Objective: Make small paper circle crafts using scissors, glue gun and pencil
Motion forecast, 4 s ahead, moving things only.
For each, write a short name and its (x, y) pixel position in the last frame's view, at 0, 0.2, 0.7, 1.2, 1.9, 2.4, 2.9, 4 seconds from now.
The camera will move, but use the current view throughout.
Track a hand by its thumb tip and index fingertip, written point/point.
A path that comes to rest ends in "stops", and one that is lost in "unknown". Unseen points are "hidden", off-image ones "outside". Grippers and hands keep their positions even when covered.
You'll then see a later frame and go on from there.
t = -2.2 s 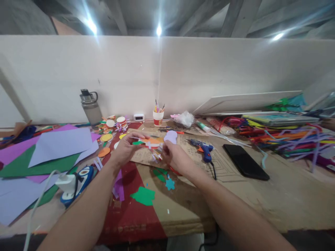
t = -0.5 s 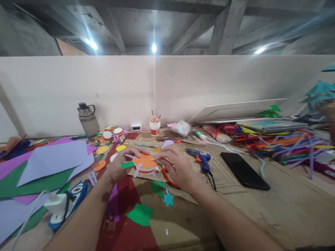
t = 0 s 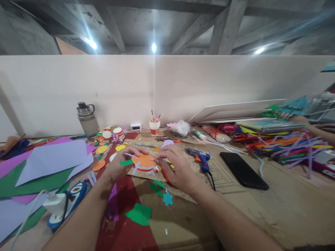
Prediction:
orange and yellow paper circle craft: (144, 162) (145, 162) (144, 157) (134, 146) (135, 158) (136, 159) (136, 159) (143, 145)
left hand: (141, 164)/(138, 156) (140, 163)/(137, 156) (140, 161)/(139, 154) (134, 149)/(134, 146) (131, 155)/(132, 149) (128, 156)/(130, 152) (131, 157)/(132, 152) (141, 148)/(139, 147)
right hand: (161, 159)/(155, 161) (160, 162)/(154, 158) (158, 164)/(155, 154) (160, 160)/(161, 142) (156, 176)/(156, 149) (155, 177)/(153, 153) (153, 180)/(147, 159) (159, 157)/(153, 149)

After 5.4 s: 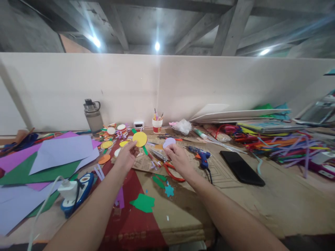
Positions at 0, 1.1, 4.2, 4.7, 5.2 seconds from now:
orange and yellow paper circle craft: (140, 139) (132, 137) hidden (129, 161) (128, 161)
blue glue gun: (202, 155) (202, 155) (168, 150) stops
left hand: (137, 141)/(134, 142) (130, 139)/(127, 140) unknown
right hand: (165, 148)/(169, 154) (161, 157)/(162, 156) (171, 164)/(167, 156) (170, 163)/(166, 154) (173, 161)/(168, 152)

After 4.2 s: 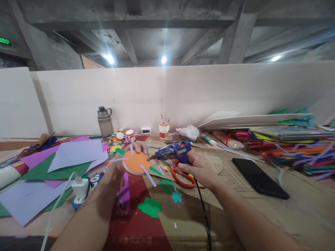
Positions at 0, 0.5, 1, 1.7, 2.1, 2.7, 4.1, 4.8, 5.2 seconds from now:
orange and yellow paper circle craft: hidden (137, 161) (136, 161) (137, 148) (137, 144) (138, 144) (144, 146) (147, 155) (147, 157)
blue glue gun: (175, 151) (175, 151) (177, 151) (194, 140) (206, 154) (211, 162) stops
small thin paper strip: hidden hidden hidden hidden hidden (157, 158) (157, 155) (158, 148) (157, 148)
right hand: (177, 165)/(174, 158) (177, 164)/(173, 156) (180, 163)/(175, 155) (197, 149)/(197, 144) (208, 154)/(210, 154) (163, 165)/(165, 168) (158, 156)/(161, 153) (161, 154)/(164, 149) (161, 153)/(164, 150)

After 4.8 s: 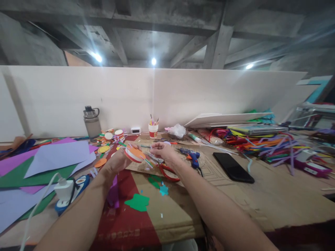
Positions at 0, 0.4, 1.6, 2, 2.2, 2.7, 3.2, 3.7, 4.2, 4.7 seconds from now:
orange and yellow paper circle craft: (135, 153) (135, 155) hidden (129, 159) (129, 159) (127, 158) (126, 155) (126, 148) (140, 139) (152, 145)
small thin paper strip: (146, 147) (145, 147) (142, 154) (140, 156) (141, 157) hidden hidden hidden hidden hidden
right hand: (149, 152)/(152, 147) (149, 151)/(152, 149) (144, 155)/(140, 155) (144, 157)/(138, 157) (143, 159)/(138, 158) (149, 166)/(142, 148) (149, 167)/(143, 147) (148, 160)/(147, 138) (158, 140)/(159, 140) (155, 145)/(158, 140)

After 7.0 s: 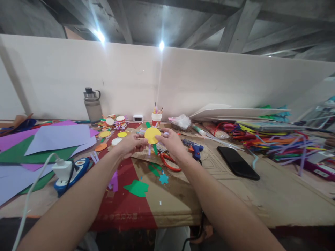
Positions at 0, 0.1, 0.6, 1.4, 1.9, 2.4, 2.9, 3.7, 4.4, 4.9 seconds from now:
orange and yellow paper circle craft: (152, 135) (153, 135) (155, 133) (153, 134) (159, 130) (147, 134) (127, 127) (124, 125) (128, 126) (131, 128)
red and yellow handled scissors: (164, 156) (164, 156) (164, 156) (164, 156) (164, 156) (164, 156) (161, 156) (164, 142) (160, 149) (161, 155)
left hand: (150, 140)/(148, 139) (149, 140)/(147, 139) (152, 137)/(151, 142) (151, 141)/(148, 144) (142, 134)/(136, 139) (147, 134)/(147, 135) (128, 126)/(125, 127) (124, 123)/(123, 123) (126, 124)/(127, 123) (130, 126)/(131, 125)
right hand: (155, 136)/(159, 128) (155, 136)/(159, 129) (157, 134)/(161, 129) (156, 135)/(160, 128) (162, 131)/(167, 129) (152, 134)/(157, 127) (169, 160)/(168, 155) (159, 145)/(159, 134) (161, 150)/(158, 142) (160, 155)/(156, 150)

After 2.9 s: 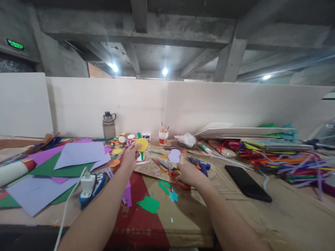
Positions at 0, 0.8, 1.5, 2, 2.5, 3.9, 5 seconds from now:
red and yellow handled scissors: (172, 173) (174, 159) (171, 165) (172, 171) (172, 171) (172, 173) (170, 173)
left hand: (142, 144)/(139, 144) (138, 142)/(137, 141) (140, 142)/(140, 141) (144, 144)/(144, 143) (144, 144)/(145, 143) (147, 146)/(147, 145) (143, 144)/(140, 144)
right hand: (179, 178)/(178, 172) (169, 162)/(169, 152) (171, 167)/(168, 159) (171, 171)/(167, 167) (170, 171)/(167, 168) (170, 175)/(166, 172) (165, 175)/(162, 169)

